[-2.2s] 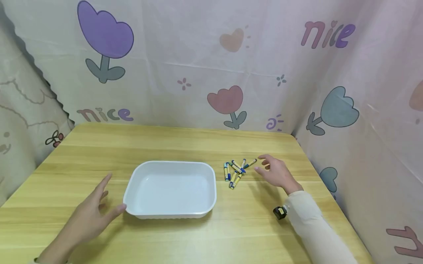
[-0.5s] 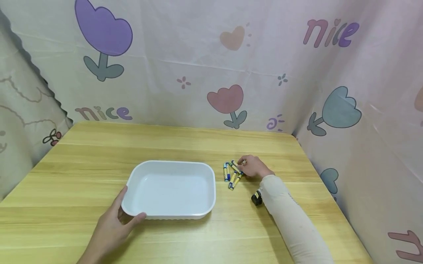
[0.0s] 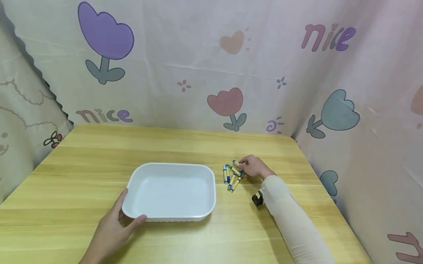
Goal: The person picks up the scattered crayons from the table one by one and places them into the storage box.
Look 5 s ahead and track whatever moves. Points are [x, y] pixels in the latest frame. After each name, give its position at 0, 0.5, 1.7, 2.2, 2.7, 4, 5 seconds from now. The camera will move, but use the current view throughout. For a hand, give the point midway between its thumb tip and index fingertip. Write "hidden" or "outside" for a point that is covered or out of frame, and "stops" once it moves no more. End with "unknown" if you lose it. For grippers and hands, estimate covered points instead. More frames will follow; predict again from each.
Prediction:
blue crayon with yellow wrapper: [239, 166] [238, 163] [231, 160] [223, 157] [215, 158] [194, 165] [180, 181]
right hand: [235, 165] [235, 163] [225, 158] [218, 159] [208, 158] [185, 165] [172, 183]

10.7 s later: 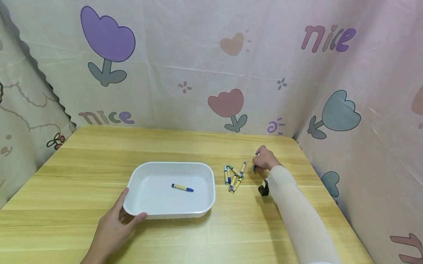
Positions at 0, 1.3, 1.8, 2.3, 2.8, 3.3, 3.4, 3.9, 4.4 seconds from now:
dark teal crayon with yellow wrapper: [256, 163] [226, 159] [212, 162] [201, 165] [192, 171] [187, 180] [187, 182] [189, 186] [190, 187]
right hand: [254, 159] [217, 156] [203, 159] [190, 163] [180, 169] [175, 180] [175, 182] [178, 187] [179, 188]

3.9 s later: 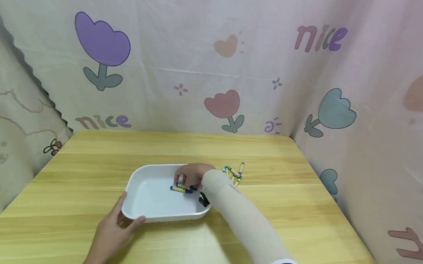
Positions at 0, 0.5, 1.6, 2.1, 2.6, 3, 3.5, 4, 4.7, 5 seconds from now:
green crayon with yellow wrapper: [234, 172] [234, 172] [234, 172] [234, 172] [234, 172] [234, 172] [235, 173] [234, 170] [229, 160] [224, 159]
left hand: [127, 205] [129, 208] [131, 208] [130, 209] [131, 211] [132, 212] [133, 213] [133, 213] [131, 211] [132, 210]
right hand: [175, 188] [177, 189] [204, 160] [222, 160] [230, 169] [230, 174] [232, 176] [231, 169] [223, 159] [217, 156]

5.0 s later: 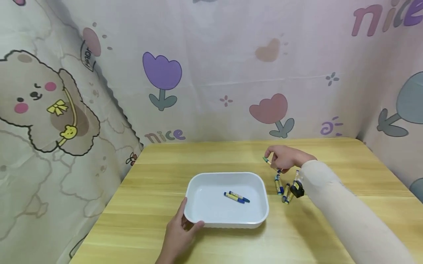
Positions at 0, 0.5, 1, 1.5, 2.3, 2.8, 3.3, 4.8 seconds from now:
green crayon with yellow wrapper: [272, 165] [260, 166] [249, 171] [242, 177] [236, 188] [235, 193] stops
right hand: [265, 163] [253, 165] [241, 171] [233, 178] [229, 190] [228, 195] [227, 195] [261, 169]

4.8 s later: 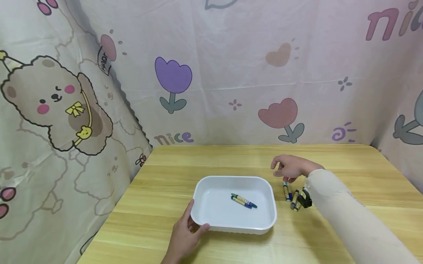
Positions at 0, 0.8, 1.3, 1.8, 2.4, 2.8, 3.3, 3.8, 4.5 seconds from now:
purple crayon with yellow wrapper: [307, 184] [307, 184] [307, 185] [305, 185] [307, 179] [298, 174] [286, 171] [273, 172] [258, 178]
right hand: [269, 174] [297, 179] [304, 181] [304, 184] [302, 176] [292, 171] [279, 167] [265, 167] [248, 176]

